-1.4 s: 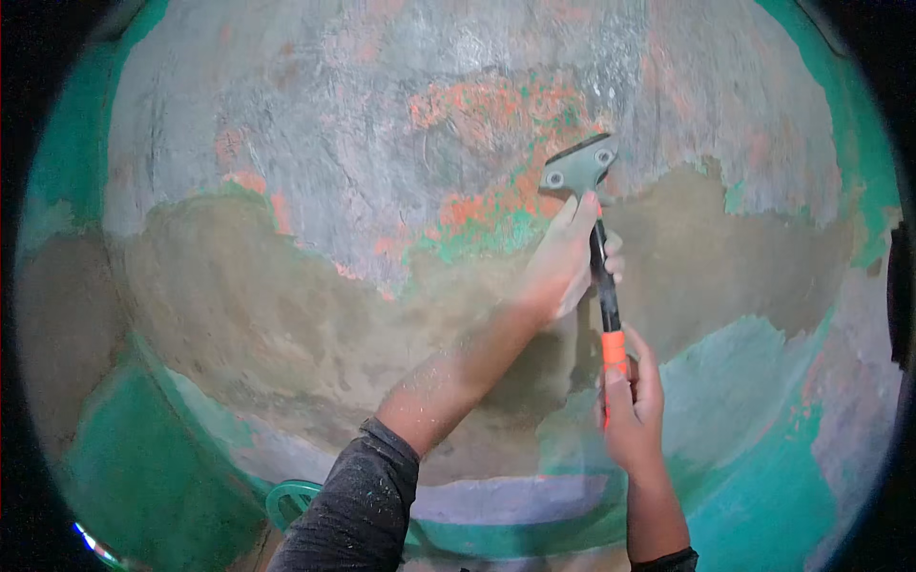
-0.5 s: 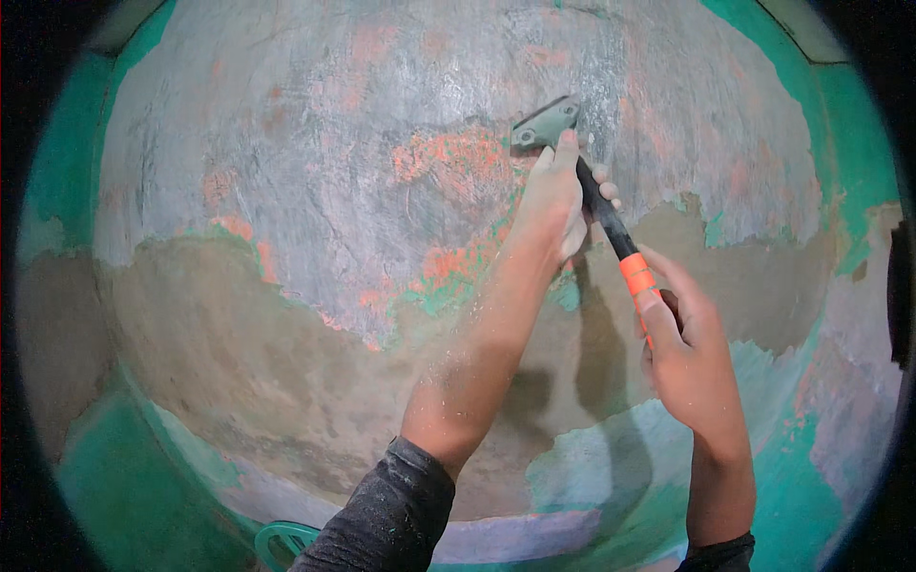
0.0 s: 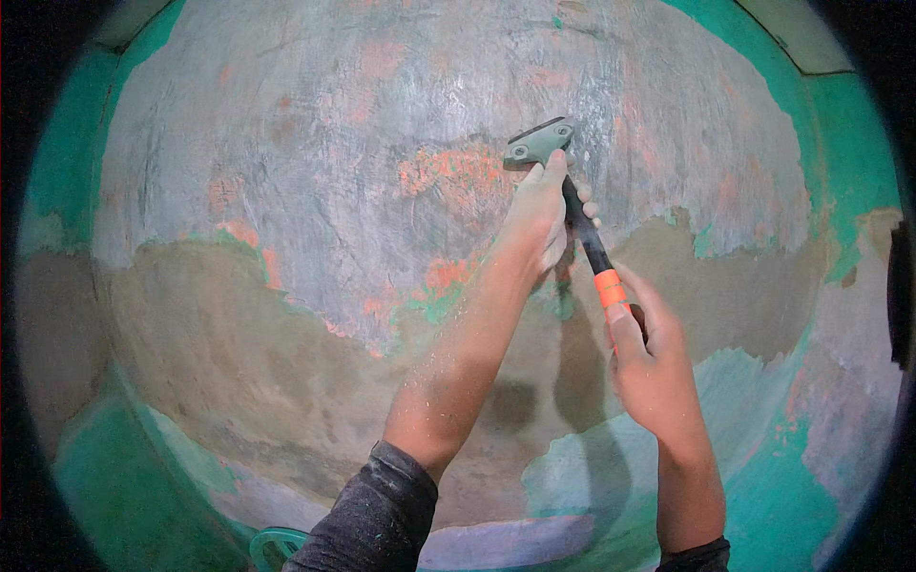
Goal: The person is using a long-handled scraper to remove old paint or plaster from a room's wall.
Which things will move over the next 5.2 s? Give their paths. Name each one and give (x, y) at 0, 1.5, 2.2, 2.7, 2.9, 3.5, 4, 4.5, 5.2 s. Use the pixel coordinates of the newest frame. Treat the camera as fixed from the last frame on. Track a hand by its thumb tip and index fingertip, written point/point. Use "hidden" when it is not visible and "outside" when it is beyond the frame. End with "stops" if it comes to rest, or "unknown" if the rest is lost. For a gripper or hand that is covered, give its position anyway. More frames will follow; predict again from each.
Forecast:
long-handled scraper with black and orange handle: (590, 236) (536, 289) (495, 279) (484, 264) (478, 276) (479, 269) (479, 274) (480, 265) (460, 397)
left hand: (556, 155)/(573, 167) (522, 205)/(537, 223) (486, 189)/(506, 204) (472, 173)/(488, 188) (471, 184)/(489, 199) (471, 178)/(486, 194) (474, 177)/(493, 192) (475, 170)/(488, 189) (454, 323)/(465, 334)
right hand: (621, 308)/(615, 271) (548, 369)/(562, 315) (493, 358)/(513, 308) (476, 344)/(496, 299) (470, 351)/(491, 305) (471, 352)/(491, 307) (469, 350)/(486, 303) (470, 340)/(485, 289) (462, 474)/(485, 436)

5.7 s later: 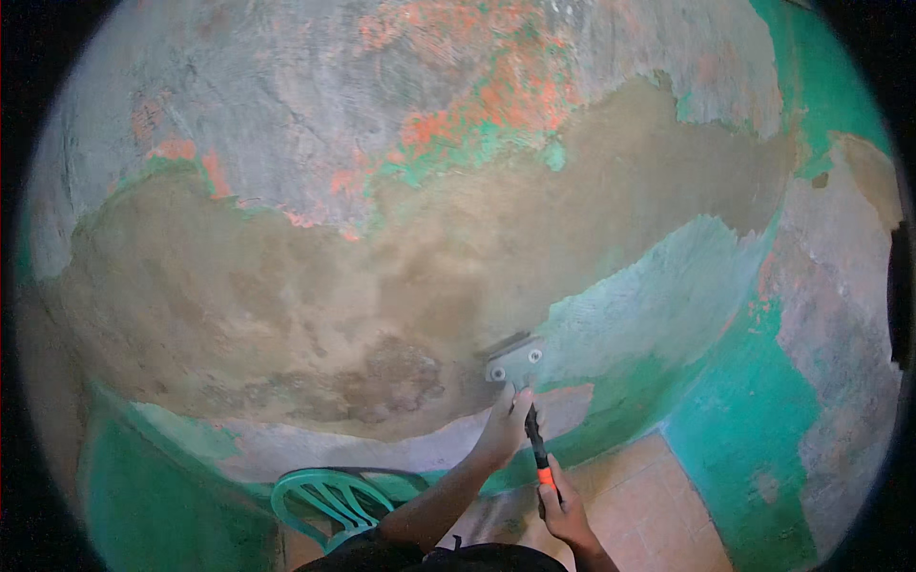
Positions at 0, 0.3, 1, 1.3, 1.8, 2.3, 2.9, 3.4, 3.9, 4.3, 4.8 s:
long-handled scraper with black and orange handle: (535, 436) (571, 457) (589, 320) (574, 272) (559, 278) (577, 253) (594, 249) (599, 251) (598, 247) stops
left hand: (529, 390)/(529, 401) (563, 409)/(568, 407) (557, 260)/(584, 262) (539, 202)/(564, 194) (521, 215)/(548, 202) (542, 188)/(567, 179) (562, 178)/(589, 174) (567, 177)/(596, 176) (563, 173)/(594, 171) stops
right hand: (545, 490)/(551, 460) (580, 500)/(583, 473) (614, 382)/(597, 356) (602, 341)/(584, 310) (589, 346)/(571, 318) (610, 325)/(584, 297) (622, 324)/(609, 293) (620, 326)/(611, 297) (619, 327)/(611, 296) (619, 327)/(607, 296) (612, 325)/(603, 293)

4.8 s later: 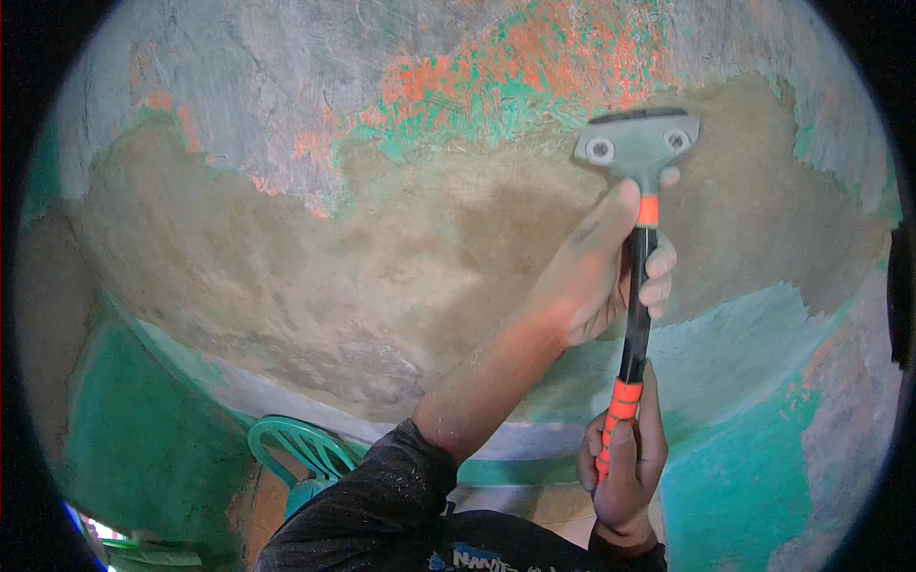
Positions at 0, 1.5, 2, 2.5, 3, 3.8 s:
long-handled scraper with black and orange handle: (641, 300) (664, 435) (676, 421) (688, 405) (708, 396) (716, 396)
left hand: (621, 180)/(668, 188) (680, 383)/(692, 389) (693, 373)/(694, 390) (709, 362)/(707, 379) (732, 349)/(730, 363) (741, 349)/(739, 363)
right hand: (626, 420)/(637, 361) (645, 491)/(644, 466) (661, 467)/(655, 446) (672, 452)/(664, 432) (689, 446)/(684, 425) (697, 448)/(689, 431)

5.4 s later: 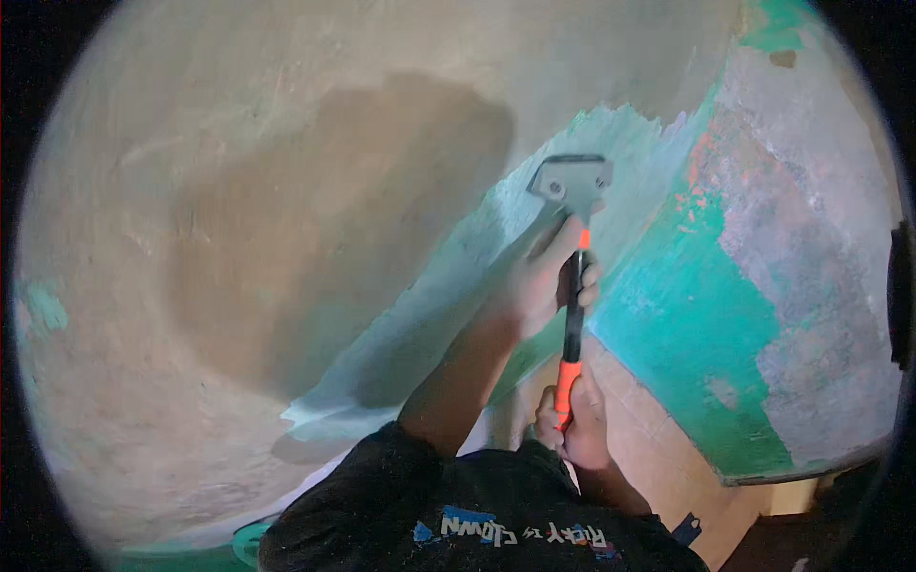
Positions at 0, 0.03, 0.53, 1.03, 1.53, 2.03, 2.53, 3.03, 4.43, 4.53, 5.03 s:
long-handled scraper with black and orange handle: (577, 297) (573, 301) (578, 290) (590, 279) (596, 279) (599, 264) (609, 269) (616, 255) (620, 248) (622, 248) (616, 252)
left hand: (571, 222)/(600, 215) (571, 224)/(600, 217) (574, 215)/(598, 208) (590, 198)/(613, 193) (597, 194)/(617, 193) (601, 188)/(619, 185) (610, 185)/(630, 185) (615, 175)/(631, 173) (620, 181)/(635, 179) (622, 183)/(636, 182) (615, 191)/(627, 188)
right hand: (584, 380)/(567, 347) (582, 381)/(563, 353) (586, 374)/(572, 339) (599, 363)/(583, 327) (607, 355)/(589, 320) (607, 345)/(587, 317) (619, 342)/(602, 309) (624, 334)/(608, 303) (622, 318)/(610, 291) (625, 318)/(612, 291) (628, 311)/(608, 287)

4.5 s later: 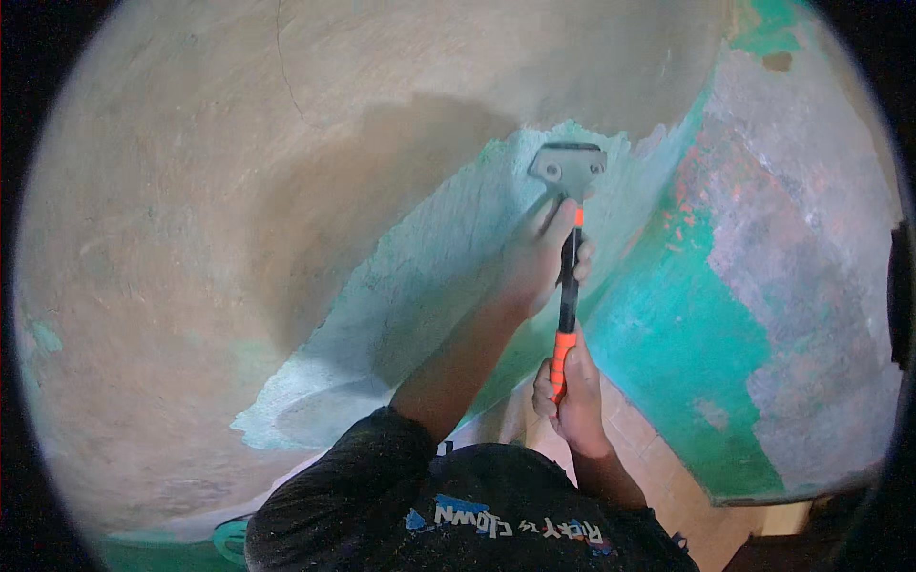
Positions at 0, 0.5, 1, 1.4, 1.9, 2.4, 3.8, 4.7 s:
long-handled scraper with black and orange handle: (571, 276) (566, 280) (560, 282) (550, 302) (526, 360) (560, 314) (568, 280) (568, 272)
left hand: (567, 207)/(588, 204) (561, 215)/(580, 210) (550, 226)/(567, 224) (529, 249)/(549, 243) (501, 313)/(524, 307) (523, 275)/(548, 261) (540, 239)/(561, 223) (541, 234)/(563, 221)
right hand: (572, 350)/(566, 319) (578, 342)/(565, 314) (574, 343)/(560, 317) (569, 356)/(549, 335) (559, 404)/(534, 385) (600, 359)/(574, 336) (600, 318)/(571, 305) (599, 311)/(572, 294)

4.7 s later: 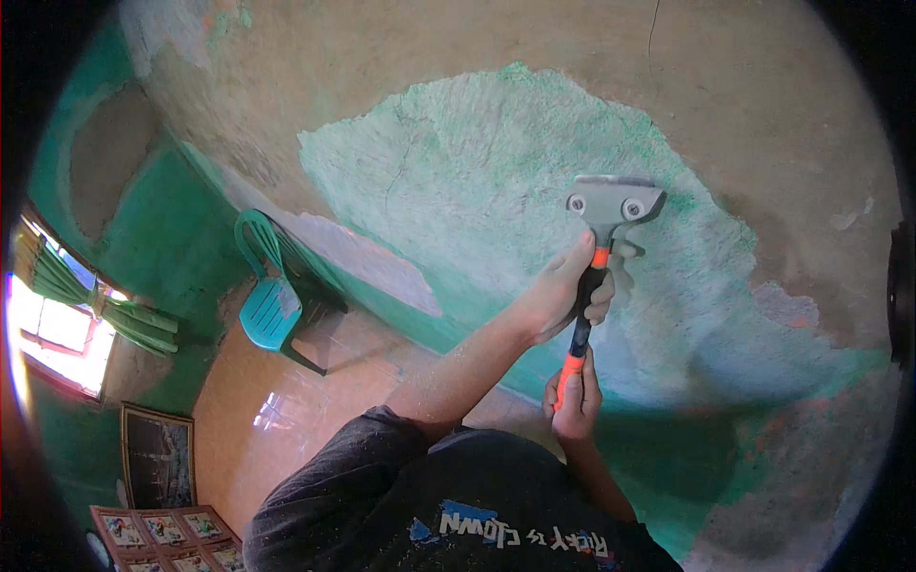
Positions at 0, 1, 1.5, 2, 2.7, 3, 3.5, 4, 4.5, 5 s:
long-handled scraper with black and orange handle: (585, 305) (585, 305) (579, 315) (579, 311) (571, 310) (559, 304) (536, 297) (520, 321) (504, 330) (476, 318)
left hand: (582, 232)/(624, 257) (578, 233)/(614, 264) (577, 241)/(617, 269) (578, 237)/(619, 263) (564, 230)/(601, 259) (552, 230)/(591, 258) (542, 224)/(575, 257) (550, 265)/(564, 294) (528, 275)/(545, 300) (491, 259)/(511, 282)
right hand: (574, 373)/(581, 338) (577, 373)/(582, 338) (570, 378)/(576, 344) (569, 376)/(574, 343) (563, 372)/(569, 338) (553, 368)/(559, 334) (524, 352)/(527, 325) (498, 370)/(464, 380) (477, 378)/(485, 368) (442, 373)/(472, 361)

